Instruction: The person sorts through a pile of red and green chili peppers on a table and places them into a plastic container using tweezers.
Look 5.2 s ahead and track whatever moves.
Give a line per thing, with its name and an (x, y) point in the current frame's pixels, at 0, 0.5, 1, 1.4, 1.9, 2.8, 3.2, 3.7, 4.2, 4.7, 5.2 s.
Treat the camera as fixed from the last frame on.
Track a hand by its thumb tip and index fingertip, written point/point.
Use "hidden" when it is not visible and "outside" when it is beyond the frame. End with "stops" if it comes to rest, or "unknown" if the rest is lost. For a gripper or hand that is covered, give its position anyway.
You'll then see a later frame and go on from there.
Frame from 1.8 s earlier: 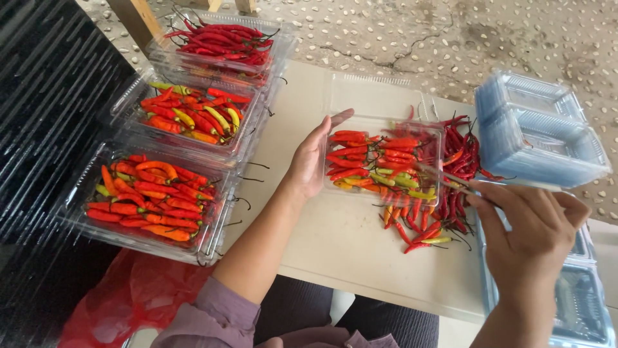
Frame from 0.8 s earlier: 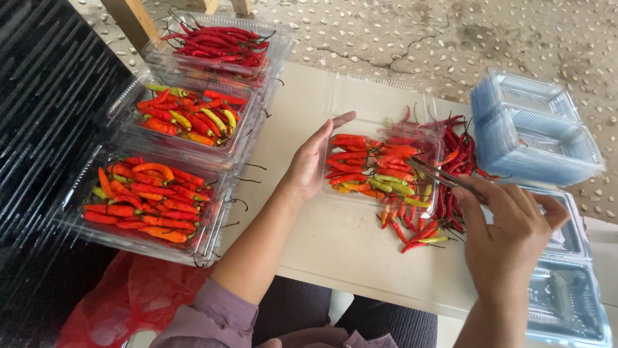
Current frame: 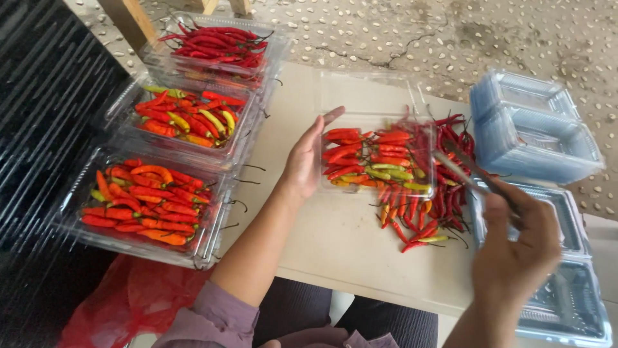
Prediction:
clear plastic clamshell container of chilies: (376, 157) (372, 146) (372, 147) (374, 154) (380, 163) (380, 163) (382, 164) (381, 164) (376, 156) (367, 134) (362, 127)
metal tweezers: (470, 176) (467, 228) (438, 222) (501, 217) (443, 202) (432, 207) (431, 206) (434, 203) (501, 185) (455, 210) (435, 207)
red-orange chili pepper: hidden (418, 205) (417, 201) (469, 178) (400, 189) (396, 187) (384, 197) (388, 192) (387, 181) (385, 147) (381, 140)
left hand: (323, 117)/(344, 110) (313, 113)/(335, 106) (311, 113)/(333, 104) (319, 115)/(338, 106) (330, 120)/(353, 117) (328, 120)/(351, 117) (331, 121)/(353, 117) (330, 121)/(352, 118) (321, 121)/(355, 128) (306, 116)/(330, 111) (297, 109)/(326, 104)
right hand: (494, 197)/(502, 184) (471, 236)/(478, 229) (447, 226)/(450, 227) (519, 223)/(523, 225) (454, 205)/(453, 204) (442, 209)/(444, 203) (441, 211)/(437, 206) (451, 207)/(448, 202) (524, 209)/(532, 196) (462, 221)/(468, 211) (441, 213)/(442, 209)

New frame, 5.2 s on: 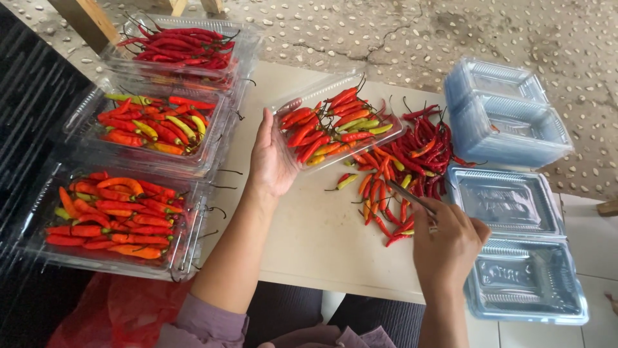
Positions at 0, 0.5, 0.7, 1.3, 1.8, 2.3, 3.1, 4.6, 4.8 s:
clear plastic clamshell container of chilies: (336, 124) (352, 150) (360, 162) (347, 149) (341, 139) (343, 142) (351, 154) (350, 153) (356, 166)
metal tweezers: (413, 200) (444, 189) (427, 181) (472, 179) (406, 206) (446, 196) (436, 186) (433, 193) (426, 177)
red-orange chili pepper: (356, 136) (364, 176) (367, 192) (360, 171) (356, 158) (357, 164) (362, 179) (361, 178) (362, 197)
red-orange chili pepper: (386, 174) (403, 156) (390, 162) hidden hidden hidden hidden hidden hidden
red-orange chili pepper: hidden hidden hidden (380, 199) (382, 199) (411, 168) (368, 170) (367, 169) (370, 188)
red-orange chili pepper: hidden hidden hidden hidden hidden hidden hidden (393, 165) (384, 152)
left hand: (269, 109)/(298, 103) (294, 115)/(325, 120) (306, 121)/(339, 130) (288, 114)/(319, 118) (276, 110)/(310, 110) (282, 111)/(313, 113) (293, 115)/(325, 122) (292, 116)/(323, 122) (306, 123)/(340, 134)
right hand: (420, 205)/(420, 201) (453, 201)/(460, 194) (439, 188)/(438, 184) (482, 192)/(491, 187) (414, 213)/(417, 211) (467, 211)/(466, 200) (439, 198)/(447, 189) (450, 206)/(453, 196) (439, 184)/(441, 180)

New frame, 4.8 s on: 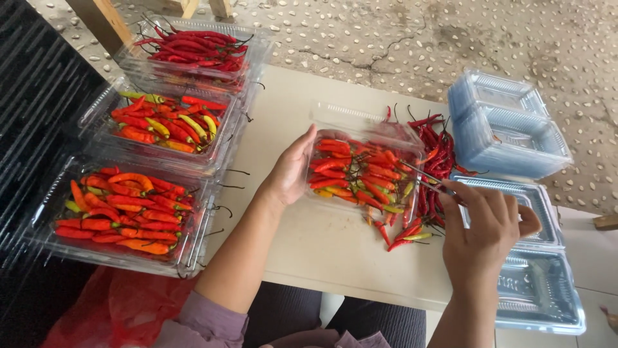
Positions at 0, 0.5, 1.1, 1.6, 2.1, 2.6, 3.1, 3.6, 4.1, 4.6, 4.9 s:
clear plastic clamshell container of chilies: (364, 170) (363, 164) (350, 144) (349, 144) (360, 164) (365, 172) (367, 171) (352, 146) (348, 141) stops
metal tweezers: (432, 183) (450, 186) (424, 222) (421, 220) (441, 193) (411, 186) (403, 174) (462, 206) (416, 184) (403, 188) (427, 203)
red-orange chili pepper: (369, 200) (370, 191) (363, 166) (363, 166) (368, 192) (369, 203) (370, 203) (365, 168) (363, 161) stops
red-orange chili pepper: (377, 191) (376, 183) (368, 157) (367, 157) hidden hidden hidden hidden hidden hidden hidden
red-orange chili pepper: hidden hidden (389, 212) (389, 207) (398, 166) (385, 161) (386, 158) hidden hidden hidden hidden
small orange chili pepper: hidden hidden hidden hidden hidden hidden hidden hidden hidden (379, 184) (389, 196)
left hand: (317, 127)/(349, 139) (311, 122)/(342, 130) (289, 114)/(321, 116) (289, 114)/(321, 117) (311, 123)/(342, 132) (319, 128)/(350, 141) (321, 129)/(351, 142) (292, 115)/(323, 118) (283, 114)/(315, 111) stops
right hand: (445, 190)/(447, 186) (464, 198)/(470, 191) (436, 231)/(439, 225) (429, 227)/(433, 223) (453, 205)/(458, 198) (425, 198)/(427, 187) (406, 183)/(406, 177) (471, 218)/(479, 207) (425, 191)/(430, 179) (416, 195)/(417, 187) (433, 205)/(428, 198)

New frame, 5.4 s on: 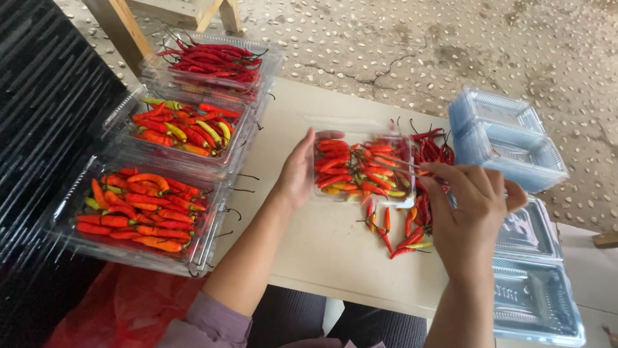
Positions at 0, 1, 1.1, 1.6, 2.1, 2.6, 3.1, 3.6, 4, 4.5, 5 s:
clear plastic clamshell container of chilies: (363, 166) (368, 175) (368, 173) (367, 169) (368, 170) (368, 171) (367, 170) (368, 170) (368, 169) (368, 164) (362, 153)
metal tweezers: (404, 166) (387, 157) (384, 158) (379, 169) (379, 164) (383, 171) (386, 170) (392, 166) (388, 164) (479, 194) (457, 224)
red-orange chili pepper: (373, 189) hidden hidden hidden hidden hidden hidden hidden hidden (378, 187) (372, 172)
left hand: (313, 130)/(341, 137) (322, 132)/(354, 145) (319, 131)/(351, 143) (318, 130)/(349, 141) (320, 131)/(352, 143) (318, 131)/(349, 142) (318, 130)/(350, 141) (319, 131)/(350, 141) (320, 131)/(350, 142) (312, 128)/(343, 135) (301, 125)/(333, 127)
right hand: (427, 175)/(423, 170) (392, 164)/(388, 160) (395, 163)/(391, 160) (395, 177)/(384, 175) (386, 162)/(381, 163) (399, 174)/(393, 172) (398, 177)/(397, 172) (401, 169)/(400, 166) (400, 168)/(398, 166) (493, 212)/(498, 206) (467, 231)/(469, 226)

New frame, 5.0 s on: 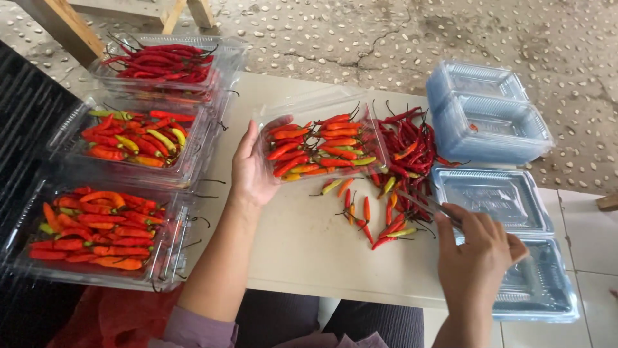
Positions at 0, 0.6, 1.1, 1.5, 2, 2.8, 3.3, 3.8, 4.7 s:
metal tweezers: (430, 208) (415, 197) (439, 185) (462, 176) (408, 199) (453, 192) (410, 199) (402, 200) (417, 193)
yellow-green chili pepper: (388, 185) (388, 185) (402, 169) (426, 170) stops
right hand: (440, 215)/(442, 208) (423, 208)/(424, 198) (448, 189)/(448, 184) (470, 184)/(475, 183) (418, 209)/(423, 201) (459, 199)/(464, 196) (416, 209)/(418, 202) (414, 208)/(416, 200) (431, 201)/(432, 189)

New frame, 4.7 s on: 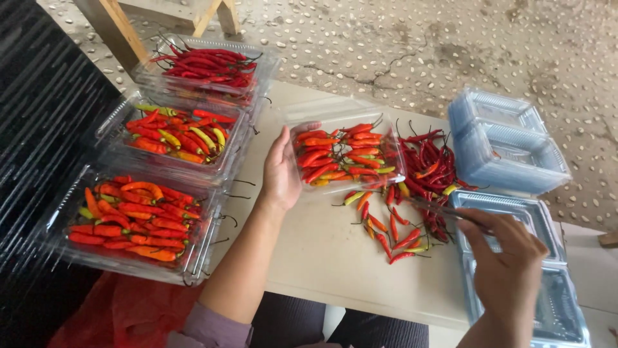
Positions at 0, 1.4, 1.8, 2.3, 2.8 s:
clear plastic clamshell container of chilies: (346, 154) (359, 171) (361, 170) (358, 158) (348, 147)
metal tweezers: (447, 213) (406, 175) (432, 189) (440, 229) (462, 267)
red-orange chili pepper: (361, 171) (368, 192) (372, 193) (369, 175) (360, 162)
yellow-orange chili pepper: hidden (350, 158) (371, 174) (377, 157) (374, 144)
left hand: (286, 126)/(316, 125) (305, 131)/(336, 137) (308, 131)/(338, 137) (297, 129)/(329, 130) (285, 125)/(319, 122)
right hand: (460, 222)/(462, 210) (427, 185)/(428, 177) (453, 202)/(451, 192) (453, 243)/(459, 231) (467, 280)/(473, 268)

